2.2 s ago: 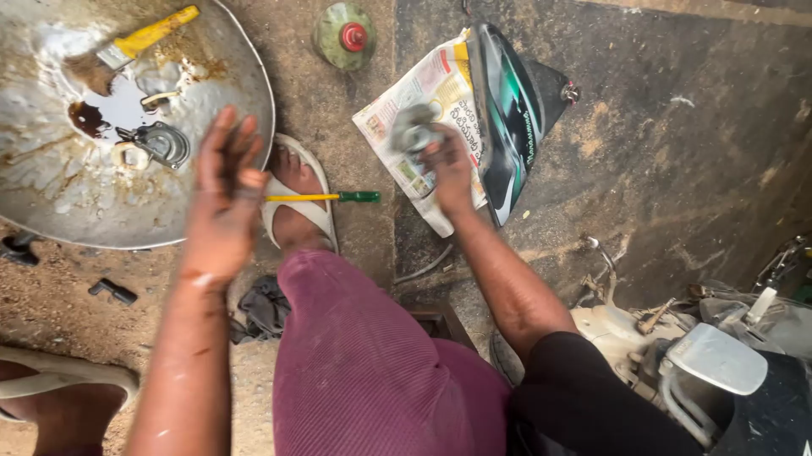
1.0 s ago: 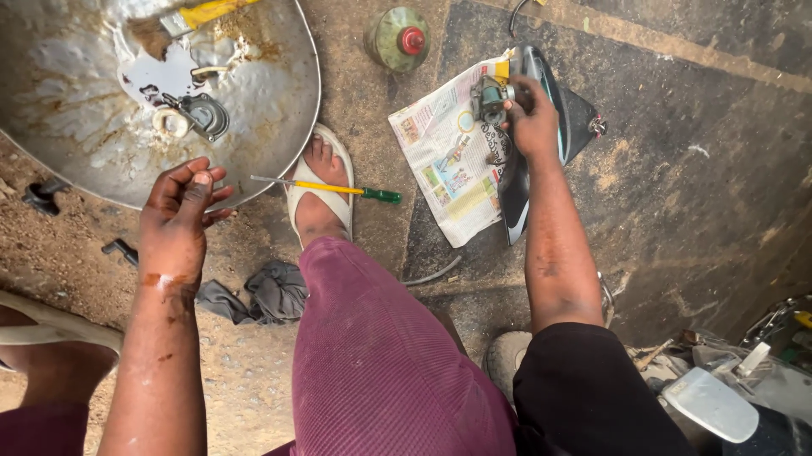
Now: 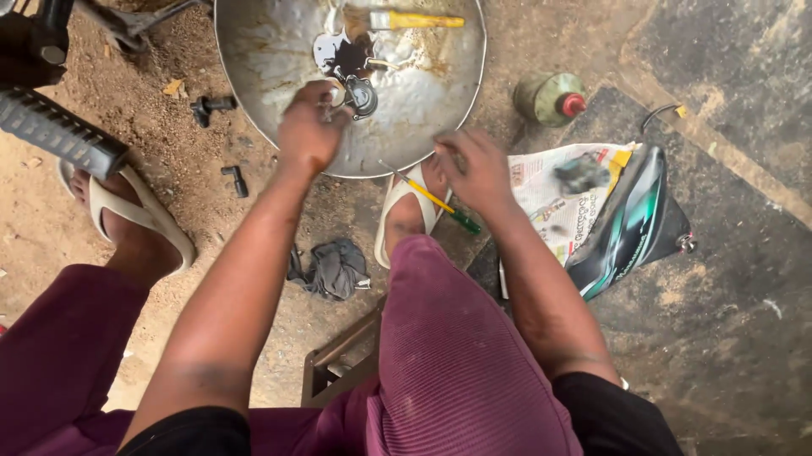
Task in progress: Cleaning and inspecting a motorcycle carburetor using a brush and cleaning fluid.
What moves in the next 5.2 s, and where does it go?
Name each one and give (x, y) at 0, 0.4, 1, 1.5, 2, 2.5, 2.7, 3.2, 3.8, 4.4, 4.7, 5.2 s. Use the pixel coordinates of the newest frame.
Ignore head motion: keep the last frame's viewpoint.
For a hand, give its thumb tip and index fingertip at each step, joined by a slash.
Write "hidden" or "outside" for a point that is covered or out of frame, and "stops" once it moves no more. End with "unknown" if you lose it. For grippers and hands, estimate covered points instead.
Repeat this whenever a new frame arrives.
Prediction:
grey metal carburetor body: (581, 174) (581, 174) (594, 188) (605, 192) (602, 189) (594, 190) stops
round metal carburetor float bowl: (359, 96) (348, 107) (354, 91) (342, 92) (343, 93) (338, 96) (332, 99) (301, 97) (297, 107) (318, 91) (334, 103) (337, 114)
yellow-handled paintbrush: (403, 20) (403, 20) (403, 20) (403, 20) (403, 20) (403, 20) (403, 20) (394, 50) (387, 71) (393, 73) (360, 89) (351, 100)
left hand: (349, 112)/(329, 84) (345, 123)/(335, 81) (371, 110)/(352, 74) (365, 112)/(341, 79) (364, 113)/(339, 79) (363, 115)/(339, 78) (361, 114)/(330, 82) (257, 91)/(297, 67) (261, 75)/(281, 86) (274, 73)/(306, 71) (301, 81)/(324, 94) (306, 80)/(328, 101)
right hand: (439, 152)/(440, 140) (408, 56)/(388, 25) (570, 190)/(627, 182) (607, 204)/(631, 183) (610, 200)/(636, 185) (617, 199)/(651, 178) (650, 191)/(680, 177) (426, 88)/(416, 56) (365, 79)/(359, 62) (369, 88)/(359, 71) (338, 108)/(326, 87) (333, 122)/(321, 101)

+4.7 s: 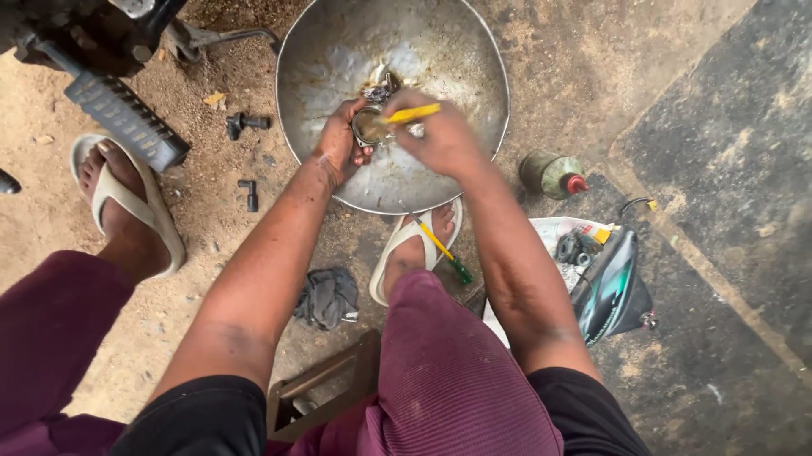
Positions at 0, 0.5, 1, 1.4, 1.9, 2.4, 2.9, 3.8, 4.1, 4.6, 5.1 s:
round metal carburetor float bowl: (368, 124) (367, 134) (373, 134) (379, 133) (384, 133) (384, 106) (385, 116) (391, 131) (394, 116) (387, 122) (391, 133)
yellow-handled paintbrush: (400, 117) (387, 125) (399, 125) (400, 127) (403, 114) (436, 121) (421, 147) (422, 147) (400, 152) (412, 164) (432, 150)
left hand: (357, 98)/(374, 114) (362, 99)/(377, 121) (368, 106)/(386, 126) (368, 101)/(387, 111) (372, 99)/(390, 115) (369, 99)/(374, 89) (379, 87)/(382, 90) (384, 94)/(392, 94) (388, 99)/(391, 99) (383, 99)/(388, 93) (380, 106)/(383, 105)
right hand: (396, 128)/(391, 109) (389, 139)/(384, 119) (390, 137)/(386, 114) (393, 131)/(391, 110) (395, 132)/(391, 114) (414, 125)/(422, 126) (409, 138)/(421, 139) (404, 145)/(414, 129) (388, 161)/(395, 148) (404, 155)/(413, 153) (408, 146)/(421, 143)

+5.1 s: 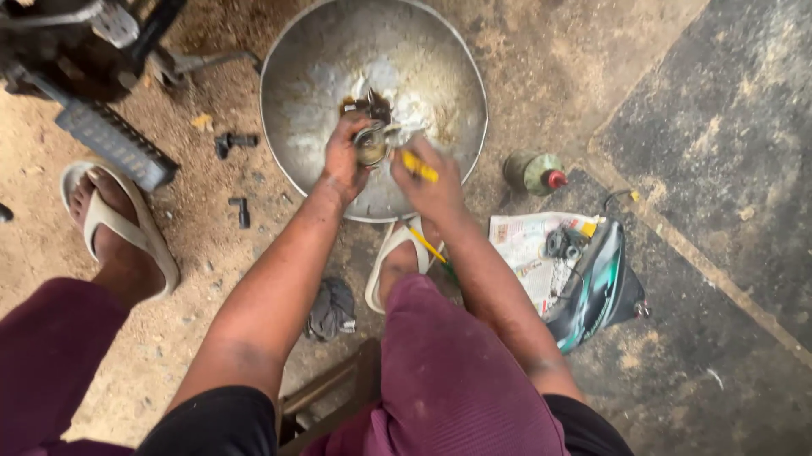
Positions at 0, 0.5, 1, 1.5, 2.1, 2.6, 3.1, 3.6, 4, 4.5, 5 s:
round metal carburetor float bowl: (369, 144) (366, 152) (366, 151) (362, 149) (357, 132) (357, 135) (362, 141) (360, 135) (354, 148) (357, 164) (355, 119)
yellow-handled paintbrush: (409, 158) (403, 144) (400, 147) (381, 145) (389, 139) (377, 139) (385, 144) (398, 138) (401, 161) (402, 171) (454, 167)
left hand: (357, 119)/(359, 117) (358, 100)/(380, 131) (336, 99)/(391, 140) (327, 97)/(372, 126) (333, 108)/(360, 108) (329, 95)/(369, 126) (335, 94)/(373, 117) (332, 103)/(355, 117) (332, 116)/(336, 123) (348, 135)/(344, 148) (378, 140)/(356, 101)
right hand: (385, 156)/(398, 152) (395, 154)/(396, 139) (386, 155)/(384, 140) (375, 158)/(376, 143) (376, 153)/(369, 133) (381, 156)/(376, 141) (379, 152)/(375, 137) (377, 141)/(376, 125) (389, 163)/(387, 142) (384, 172)/(380, 160) (446, 164)/(445, 156)

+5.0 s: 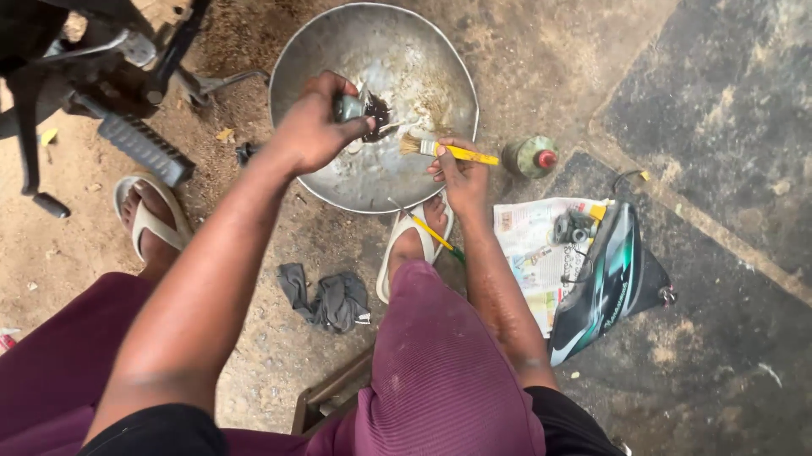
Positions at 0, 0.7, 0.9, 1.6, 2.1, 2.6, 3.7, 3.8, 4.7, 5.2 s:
round metal carburetor float bowl: (349, 109) (323, 126) (324, 123) (318, 121) (317, 125) (322, 121) (337, 132) (339, 138) (344, 123) (352, 136)
yellow-handled paintbrush: (448, 151) (424, 137) (425, 126) (380, 115) (404, 90) stops
small cream-headed scrubbing brush: hidden hidden hidden hidden (378, 121) (374, 117) (339, 139) (339, 143) (363, 133) (359, 141)
left hand: (370, 126)/(349, 93) (331, 123)/(326, 109) (302, 116)/(323, 101) (295, 110)/(313, 99) (295, 118)/(309, 103) (303, 112)/(309, 103) (322, 120)/(328, 108) (334, 122)/(339, 115) (324, 108)/(334, 101) (338, 109)/(351, 112)
right hand: (442, 150)/(441, 143) (415, 145)/(415, 135) (419, 133)/(417, 125) (379, 125)/(380, 108) (395, 127)/(394, 118) (387, 124)/(388, 117) (352, 152)/(352, 144) (356, 160)/(352, 150) (376, 150)/(378, 142) (374, 152)/(373, 146)

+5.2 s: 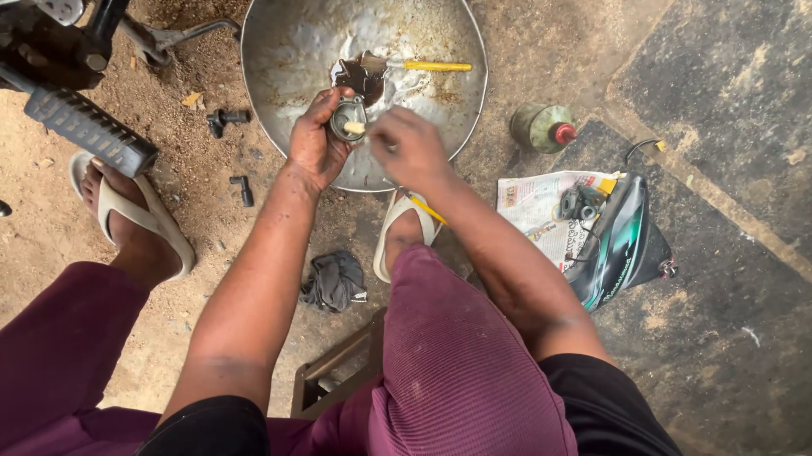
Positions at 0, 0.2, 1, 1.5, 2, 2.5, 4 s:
round metal carburetor float bowl: (349, 120) (365, 141) (339, 131) (322, 119) (330, 112) (340, 117) (336, 112)
small cream-headed scrubbing brush: (357, 128) (366, 130) (367, 115) (362, 82) (334, 113) (345, 107) (358, 118)
left hand: (331, 88)/(347, 91) (351, 96)/(379, 123) (332, 105)/(344, 118) (299, 97)/(329, 96) (316, 80)/(338, 96) (328, 78)/(342, 104) (321, 79)/(355, 90)
right hand: (374, 140)/(373, 133) (384, 139)/(381, 129) (385, 123)/(380, 116) (374, 92)/(371, 84) (351, 122)/(350, 113) (359, 111)/(359, 101) (373, 140)/(378, 141)

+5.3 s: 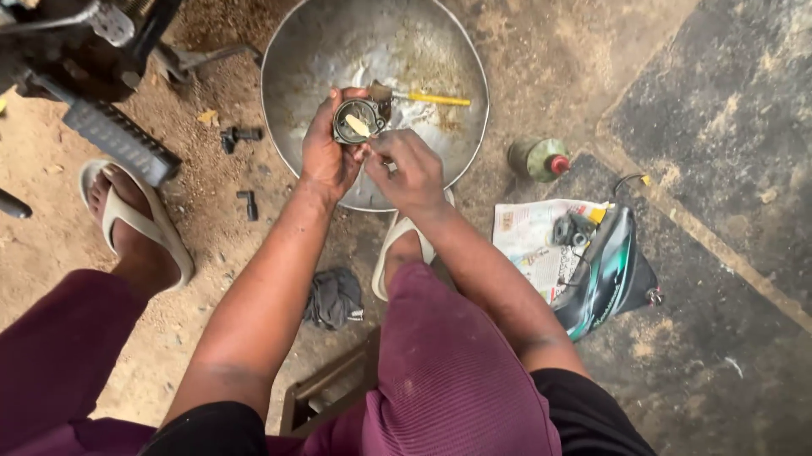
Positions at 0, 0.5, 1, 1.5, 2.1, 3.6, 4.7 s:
round metal carburetor float bowl: (355, 122) (353, 127) (360, 134) (331, 109) (341, 110) (339, 130) (359, 134)
small cream-headed scrubbing brush: (359, 125) (357, 132) (364, 136) (374, 128) (376, 113) (383, 118) (371, 123)
left hand: (330, 91)/(359, 98) (334, 92)/(363, 101) (352, 98)/(376, 113) (305, 83)/(333, 86) (333, 90)/(333, 86) (353, 110)/(342, 115) (319, 107)/(363, 103)
right hand: (371, 152)/(377, 144) (375, 148)/(379, 140) (378, 156)/(383, 150) (387, 147)/(388, 141) (389, 128)/(393, 121) (394, 131)/(395, 126) (376, 149)/(385, 147)

